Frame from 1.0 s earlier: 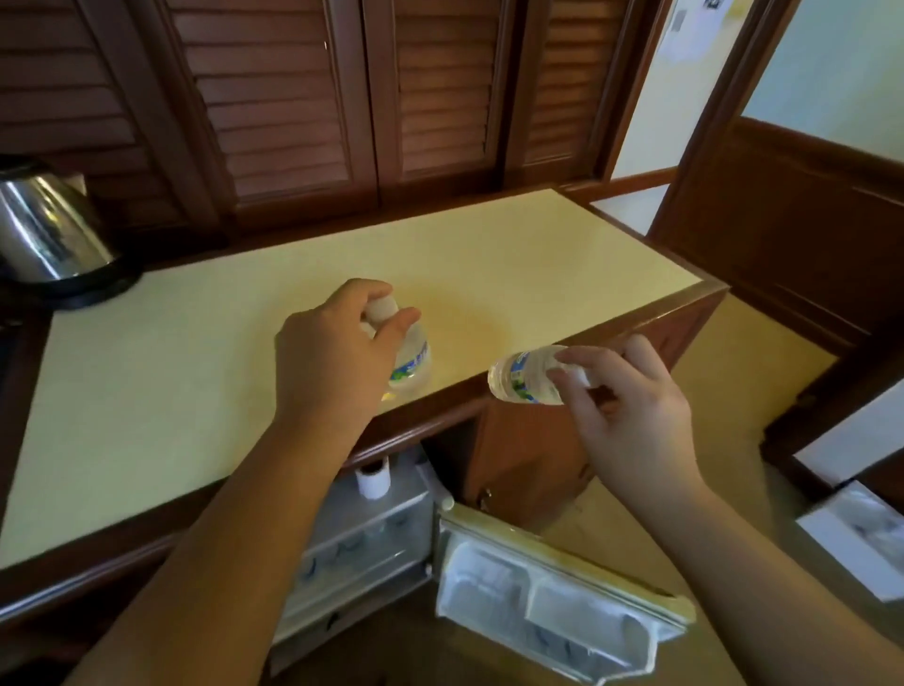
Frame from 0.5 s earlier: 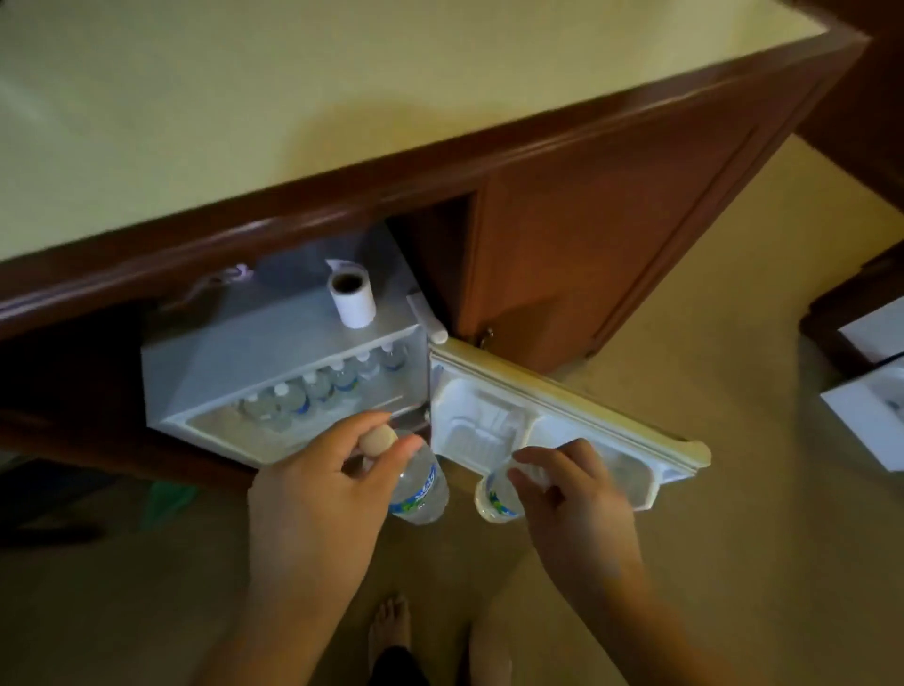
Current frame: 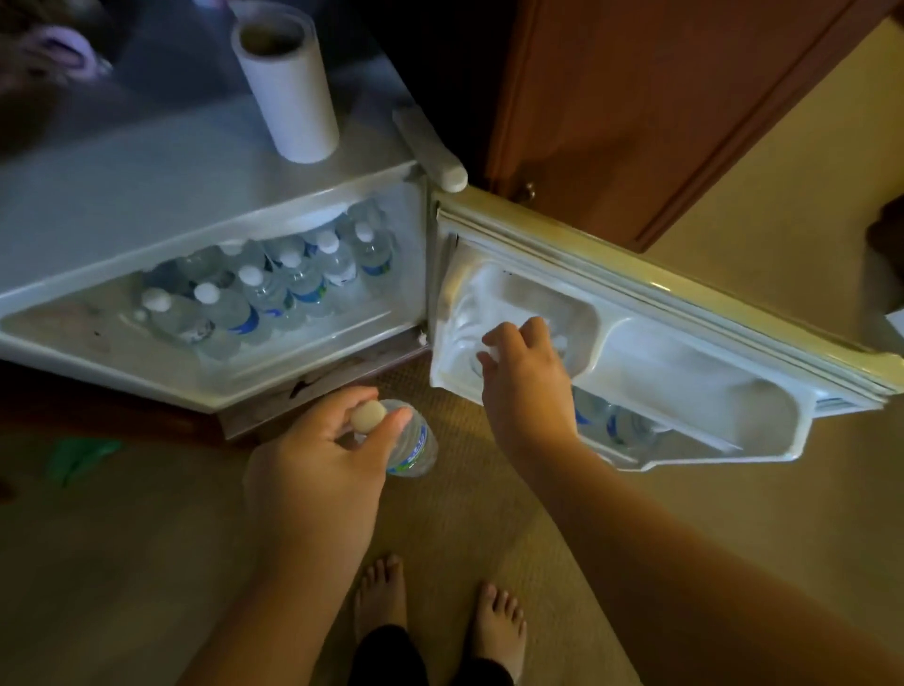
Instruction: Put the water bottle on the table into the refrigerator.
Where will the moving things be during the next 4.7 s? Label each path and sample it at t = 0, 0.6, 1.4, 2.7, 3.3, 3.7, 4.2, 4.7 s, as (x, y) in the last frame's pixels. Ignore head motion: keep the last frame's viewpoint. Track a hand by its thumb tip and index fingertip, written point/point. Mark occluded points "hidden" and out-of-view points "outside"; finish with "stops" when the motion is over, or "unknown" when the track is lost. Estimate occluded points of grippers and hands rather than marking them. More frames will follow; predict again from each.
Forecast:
clear water bottle with white cap and blue-green label: (401, 438) (411, 467) (459, 433) (508, 381) (518, 361) (524, 371) (464, 384) (464, 384)
clear water bottle with white cap and blue-green label: (483, 361) (507, 378) (530, 367) (553, 389) stops
mini fridge door with yellowish trim and white shelves: (636, 354) (636, 354) (636, 354) (636, 346) (637, 343) (636, 340) (633, 346) (620, 395)
left hand: (403, 418)/(379, 393) (421, 459)/(399, 434) (465, 417)/(444, 398) (522, 360)/(503, 343) (532, 347)/(519, 330) (535, 364)/(532, 350) (515, 426)/(494, 389) (365, 404)/(328, 348)
right hand: (488, 355)/(494, 344) (521, 403)/(511, 369) (533, 365)/(556, 367) (669, 258)/(684, 250) (665, 256)/(672, 282) (664, 256)/(669, 279) (660, 262)/(662, 288) (634, 324)/(642, 309)

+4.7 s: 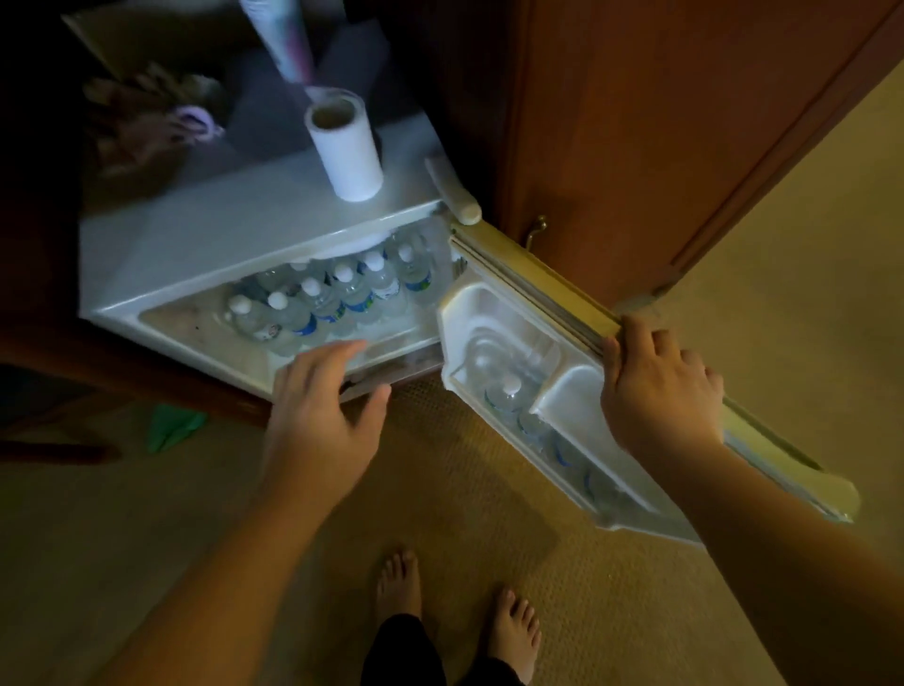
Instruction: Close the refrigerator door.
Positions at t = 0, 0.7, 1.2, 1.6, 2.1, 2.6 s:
mini fridge door with yellowish trim and white shelves: (607, 403) (473, 451) (346, 426) (291, 372) (269, 332) (269, 312)
left hand: (381, 389)/(357, 344) (211, 288)/(187, 239) (197, 283)/(186, 242) (172, 266)/(186, 243) (180, 271)/(186, 241) (168, 266)/(184, 241)
right hand: (610, 338)/(626, 326) (482, 406)/(512, 399) (344, 395)/(407, 366) (258, 356)/(371, 326) (239, 330)/(257, 280) (237, 320)/(241, 257)

